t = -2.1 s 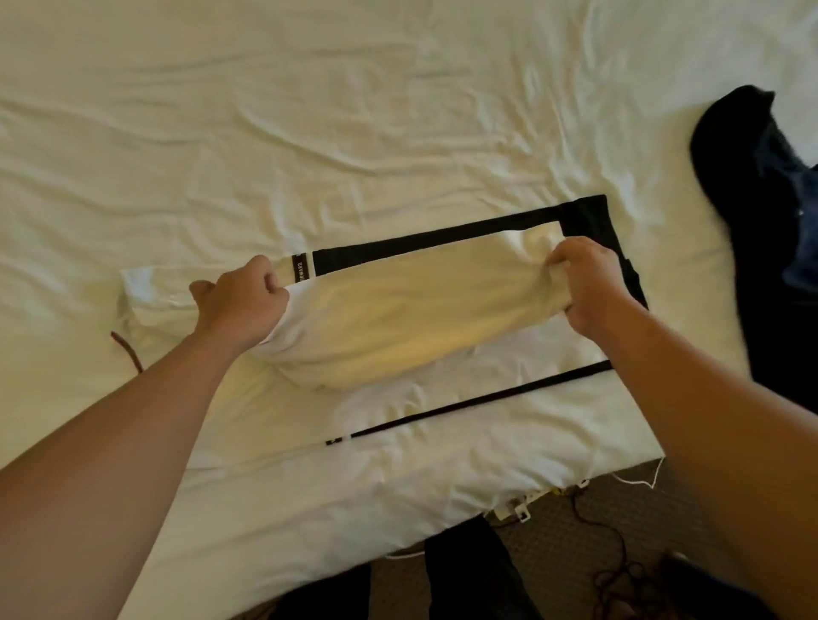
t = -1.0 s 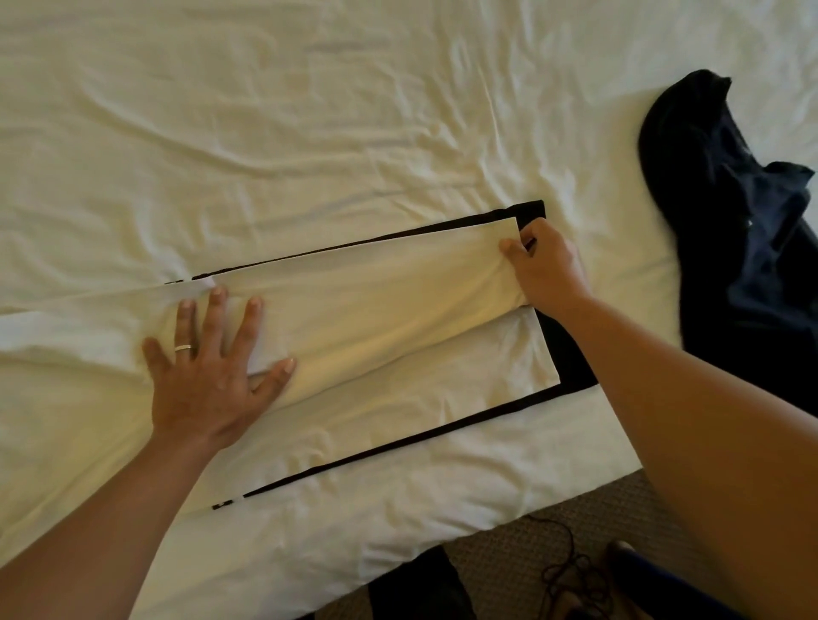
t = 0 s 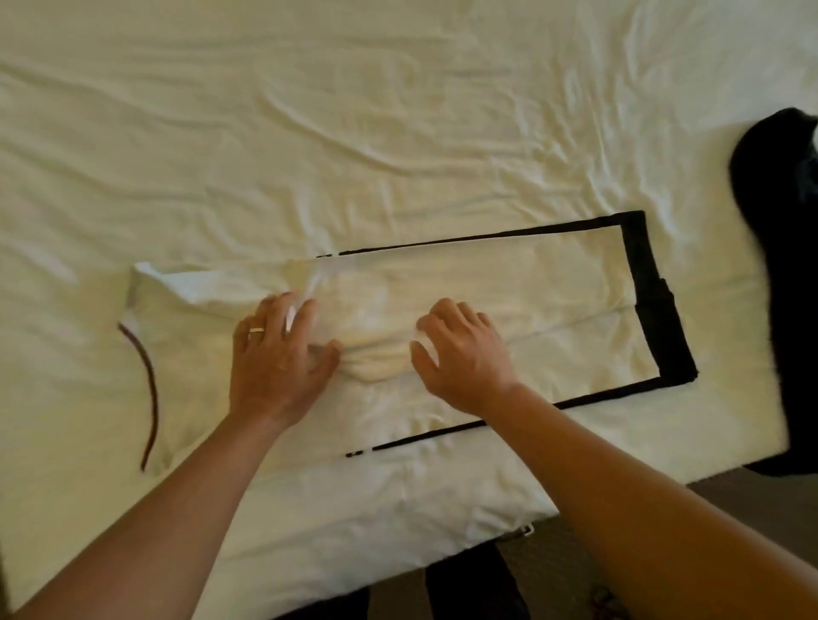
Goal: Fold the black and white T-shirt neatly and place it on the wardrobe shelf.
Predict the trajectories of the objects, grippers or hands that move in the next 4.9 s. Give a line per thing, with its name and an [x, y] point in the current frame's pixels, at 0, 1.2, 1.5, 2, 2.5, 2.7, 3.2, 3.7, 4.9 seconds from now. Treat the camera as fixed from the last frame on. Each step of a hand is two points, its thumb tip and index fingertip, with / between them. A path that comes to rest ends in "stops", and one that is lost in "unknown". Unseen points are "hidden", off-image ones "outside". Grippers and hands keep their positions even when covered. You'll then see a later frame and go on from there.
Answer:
black and white T-shirt: [390, 348] [379, 340] [354, 341] [429, 352] [436, 339] [426, 343] [349, 357] [323, 358] [251, 388]
left hand: [336, 344]/[309, 308] [178, 318]/[179, 317] [296, 340]/[288, 301] [436, 356]/[416, 317] [474, 347]/[441, 303] [480, 342]/[441, 293] [325, 286]/[387, 305] [341, 330]/[345, 309] [161, 472]/[161, 477]
right hand: [419, 344]/[428, 332] [362, 383]/[357, 375] [360, 344]/[366, 346] [592, 294]/[606, 295] [605, 288]/[635, 293] [614, 291]/[625, 285] [362, 342]/[379, 325] [413, 344]/[433, 299] [183, 295]/[196, 285]

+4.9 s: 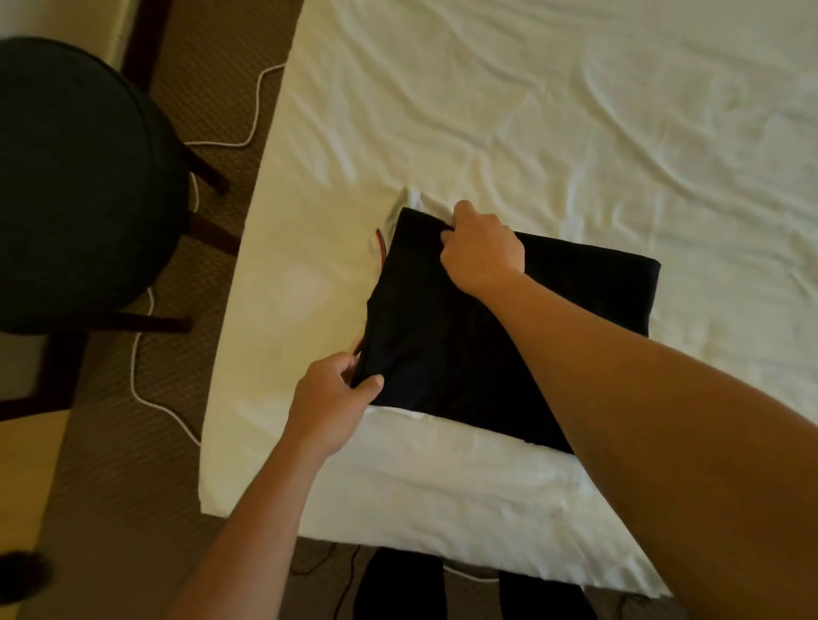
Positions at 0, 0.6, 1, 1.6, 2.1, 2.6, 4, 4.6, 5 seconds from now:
black and white T-shirt: [479, 339] [502, 329] [502, 328] [498, 330] [524, 298] [500, 251] [464, 362] [499, 273] hidden
left hand: [378, 376]/[374, 380] [493, 285]/[483, 238] [468, 270]/[452, 219] [472, 284]/[468, 217] [497, 220]/[454, 215] [386, 294]/[398, 276] [399, 323]/[370, 359] [161, 90]/[181, 94] unknown
right hand: [451, 228]/[462, 224] [532, 279]/[547, 248] [560, 316]/[584, 279] [590, 291]/[606, 245] [682, 235]/[705, 255] [588, 338]/[584, 311] [579, 353]/[579, 365] outside unknown

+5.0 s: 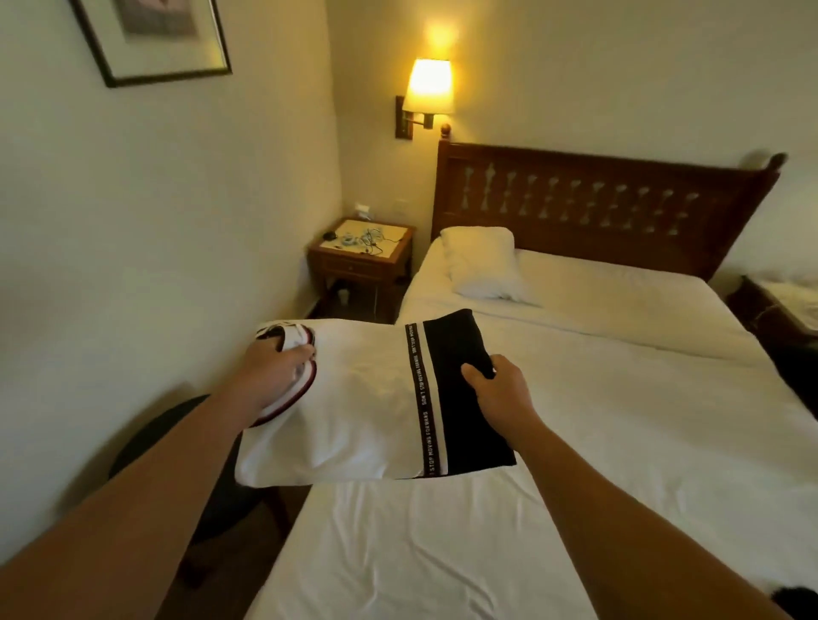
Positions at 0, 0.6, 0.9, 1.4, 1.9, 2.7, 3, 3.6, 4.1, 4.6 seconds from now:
black and white T-shirt: [377, 400] [219, 477] [13, 587] outside hidden outside outside outside outside hidden
left hand: [311, 340]/[295, 335] [46, 428]/[36, 459] outside unknown
right hand: [466, 362]/[471, 366] [335, 363]/[333, 363] [181, 403]/[186, 401] outside outside outside outside outside outside outside

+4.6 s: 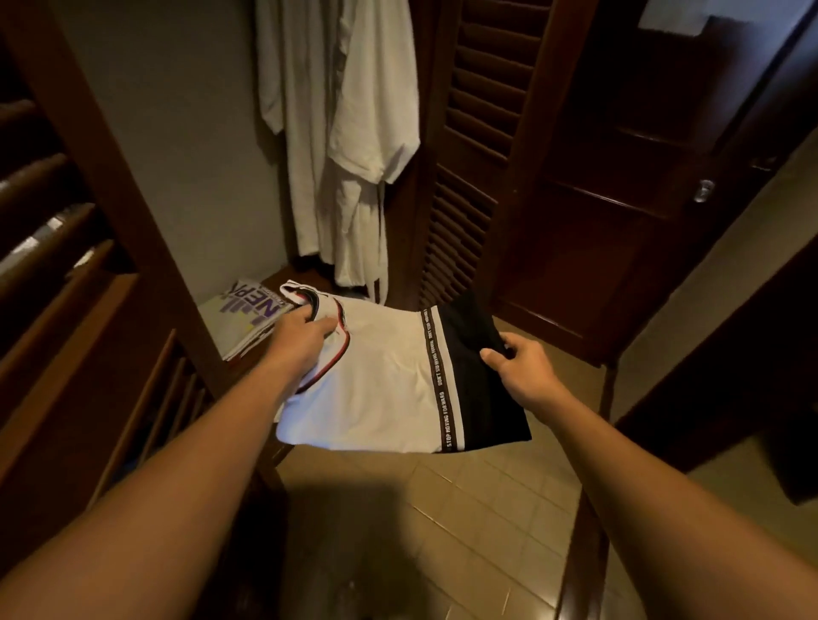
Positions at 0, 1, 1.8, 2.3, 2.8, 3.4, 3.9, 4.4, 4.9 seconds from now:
black and white T-shirt: [399, 376] [355, 232] [284, 304] [264, 319] [224, 298] [230, 313] stops
left hand: [335, 322]/[340, 311] [310, 213]/[309, 194] [253, 306]/[245, 294] [232, 317]/[213, 314] [187, 302]/[180, 291] [199, 324]/[180, 323] [234, 310]/[215, 305] [228, 324]/[203, 322] [245, 306]/[232, 306]
right hand: [484, 345]/[482, 334] [394, 193]/[386, 193] [306, 270]/[299, 267] [287, 287]/[280, 286] [253, 267]/[247, 264] [260, 282]/[259, 281] [239, 299]/[230, 288] [248, 302]/[244, 287] [266, 282]/[269, 284]

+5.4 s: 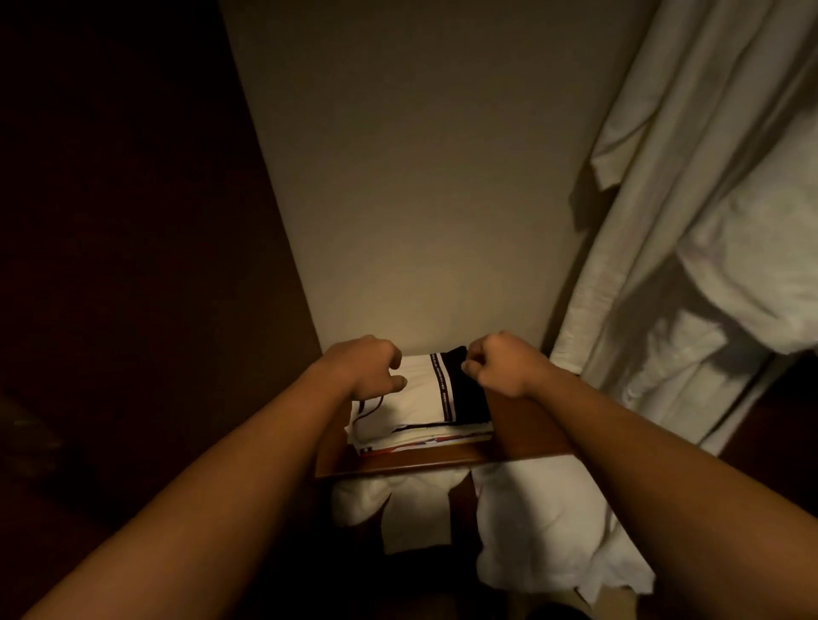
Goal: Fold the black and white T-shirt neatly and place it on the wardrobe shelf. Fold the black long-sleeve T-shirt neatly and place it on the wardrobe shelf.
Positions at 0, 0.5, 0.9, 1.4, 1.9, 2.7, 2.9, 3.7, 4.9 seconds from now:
left hand: [404, 378]/[395, 366] [351, 492]/[339, 493] outside unknown
right hand: [468, 364]/[474, 374] [444, 459]/[454, 472] outside outside unknown

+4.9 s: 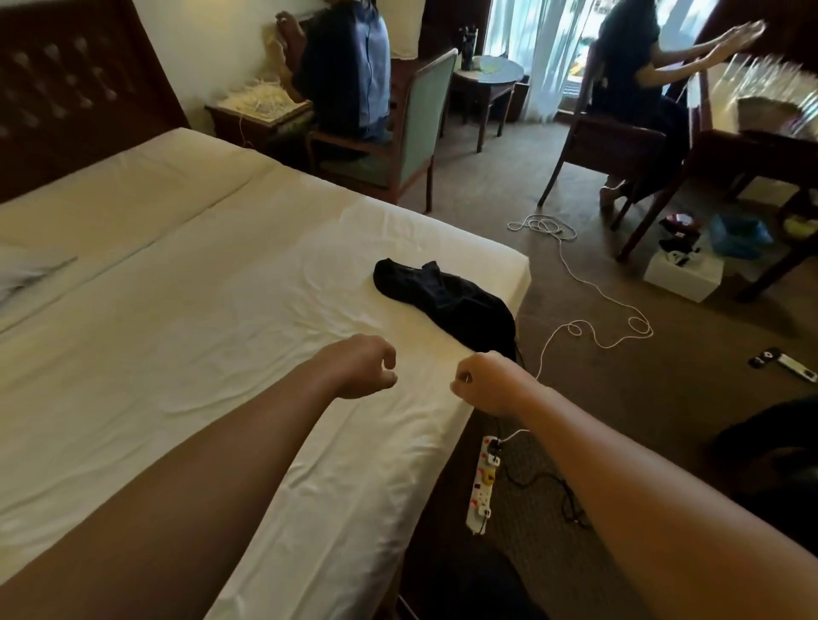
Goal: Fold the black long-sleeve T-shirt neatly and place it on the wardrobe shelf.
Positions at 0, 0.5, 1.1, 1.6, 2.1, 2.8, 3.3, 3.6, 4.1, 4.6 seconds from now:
black long-sleeve T-shirt: [454, 304] [454, 304] [449, 307] [441, 300] [373, 244] outside hidden hidden hidden hidden
left hand: [396, 376]/[391, 369] [383, 272]/[379, 273] [375, 284]/[371, 288] [358, 280]/[354, 286] [279, 249]/[264, 252] unknown
right hand: [454, 382]/[464, 390] [431, 285]/[438, 293] [417, 282]/[439, 273] [422, 260]/[422, 262] [307, 140]/[315, 137] unknown

